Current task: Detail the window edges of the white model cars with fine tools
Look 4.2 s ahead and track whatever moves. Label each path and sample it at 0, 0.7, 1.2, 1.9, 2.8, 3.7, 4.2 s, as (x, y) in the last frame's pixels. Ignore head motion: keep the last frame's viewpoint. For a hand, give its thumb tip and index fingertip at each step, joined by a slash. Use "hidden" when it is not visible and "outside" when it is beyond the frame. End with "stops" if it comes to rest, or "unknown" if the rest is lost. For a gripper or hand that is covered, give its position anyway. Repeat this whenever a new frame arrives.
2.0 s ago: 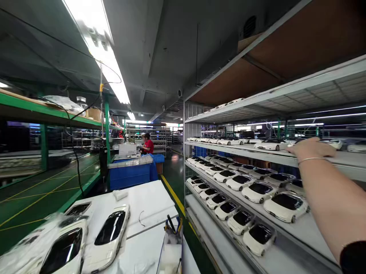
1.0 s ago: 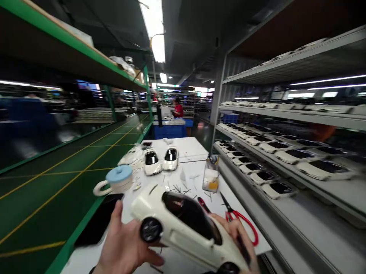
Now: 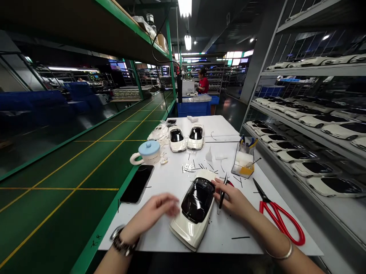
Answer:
white model car with black roof: (196, 207) (195, 207) (199, 206) (192, 188) (184, 188) (188, 187) (188, 187)
metal tweezers: (223, 192) (226, 199) (229, 197) (234, 194) (199, 203) (219, 192) (205, 157)
left hand: (176, 201)/(181, 204) (192, 178)/(192, 179) (209, 198)/(197, 179) (177, 193)/(173, 175) (172, 194)/(167, 185) (182, 195)/(184, 197) (184, 193)/(187, 193)
right hand: (216, 195)/(214, 195) (221, 195)/(222, 197) (227, 182)/(227, 183) (220, 197)/(224, 196) (194, 202)/(198, 204) (210, 188)/(214, 192) (200, 156)/(204, 159)

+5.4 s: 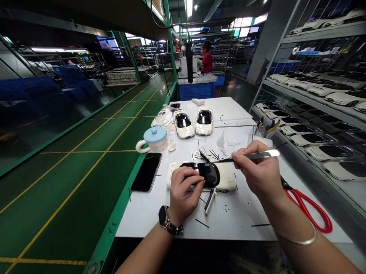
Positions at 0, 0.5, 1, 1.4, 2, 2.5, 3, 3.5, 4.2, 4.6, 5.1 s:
metal tweezers: (252, 157) (260, 176) (264, 176) (262, 178) (259, 174) (257, 170) (253, 172) (256, 178) (255, 182) (255, 181) (249, 177)
thin window trim strip: (215, 162) (213, 177) (215, 176) (215, 176) (215, 173) (215, 175) (216, 180) (212, 179) (214, 185) (214, 184) (213, 180)
left hand: (201, 180)/(204, 181) (204, 178)/(207, 179) (205, 179)/(209, 178) (206, 177)/(210, 178) (205, 176)/(208, 176) (207, 177)/(208, 178) (209, 182)/(212, 183) (202, 176)/(203, 182) (208, 184)/(208, 187) (207, 184)/(208, 187) (205, 184)/(206, 184)
right hand: (232, 154)/(244, 158) (237, 171)/(251, 177) (239, 171)/(251, 179) (239, 171)/(250, 180) (241, 171)/(250, 175) (242, 167)/(251, 171) (237, 169)/(245, 172) (240, 178)/(248, 177) (241, 182)/(248, 182) (241, 181)/(248, 182) (237, 174)/(245, 176)

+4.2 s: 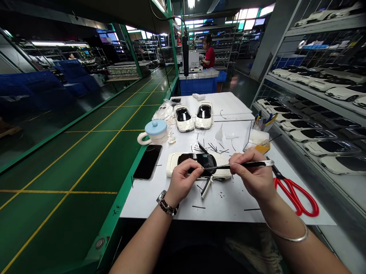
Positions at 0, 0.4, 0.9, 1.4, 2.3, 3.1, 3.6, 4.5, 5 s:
metal tweezers: (245, 165) (245, 164) (241, 162) (246, 165) (243, 165) (238, 159) (239, 163) (239, 162) (234, 165)
thin window trim strip: (209, 169) (209, 169) (208, 165) (207, 166) (207, 171) (207, 164) (207, 165) (205, 162) (203, 164)
left hand: (203, 169)/(203, 172) (203, 169)/(204, 172) (201, 169)/(201, 170) (198, 168)/(197, 170) (202, 173)/(202, 176) (199, 168)/(200, 170) (198, 168)/(200, 168) (197, 167)/(197, 168) (195, 167)/(196, 168)
right hand: (232, 165)/(239, 166) (233, 165)/(239, 165) (230, 159)/(237, 162) (233, 163)/(241, 164) (228, 169)/(235, 168) (229, 155)/(239, 162) (226, 158)/(238, 167) (228, 159)/(235, 163) (223, 164)/(231, 166)

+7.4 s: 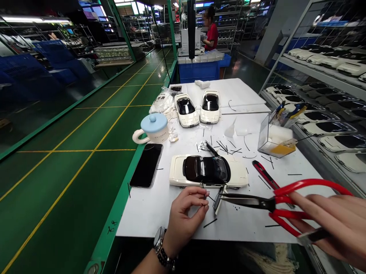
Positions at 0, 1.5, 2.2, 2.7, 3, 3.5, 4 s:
metal tweezers: (313, 235) hidden (233, 128) (283, 184) (247, 194) (241, 197) (240, 198)
red-handled scissors: (289, 205) hidden (325, 203) stops
small translucent glue bottle: (230, 130) (230, 130) (232, 129) (258, 177) (235, 184) (231, 186) (229, 188)
thin window trim strip: (211, 199) (213, 186) (214, 190) (214, 191) stops
left hand: (206, 206)/(209, 205) (202, 205)/(200, 220) (194, 200)/(195, 220) (195, 203)/(197, 222) stops

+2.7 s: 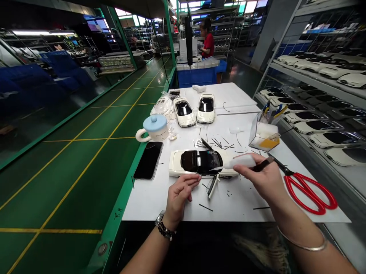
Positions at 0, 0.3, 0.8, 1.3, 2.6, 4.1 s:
metal tweezers: (260, 166) (234, 177) (229, 180) (228, 181) (227, 129) (227, 165)
small translucent glue bottle: (241, 162) (224, 171) (220, 173) (218, 174) (228, 130) (228, 131)
left hand: (190, 186)/(192, 202) (190, 186)/(191, 203) (191, 186)/(191, 203) (191, 187)/(192, 203) (190, 185)/(191, 202) (197, 198)/(196, 209)
right hand: (233, 165)/(239, 166) (218, 169)/(231, 177) (214, 171)/(227, 179) (213, 172)/(226, 181) (223, 130)/(227, 127) (209, 167)/(218, 167)

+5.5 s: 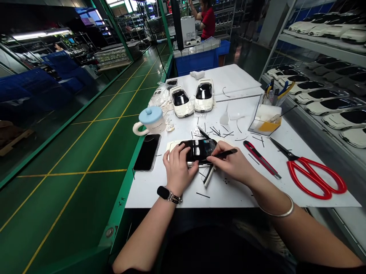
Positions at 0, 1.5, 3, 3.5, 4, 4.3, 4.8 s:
metal tweezers: (223, 155) (217, 155) hidden (230, 164) (226, 161) (230, 166) hidden
left hand: (195, 161)/(190, 149) (195, 161)/(190, 149) (181, 160)/(182, 153) unknown

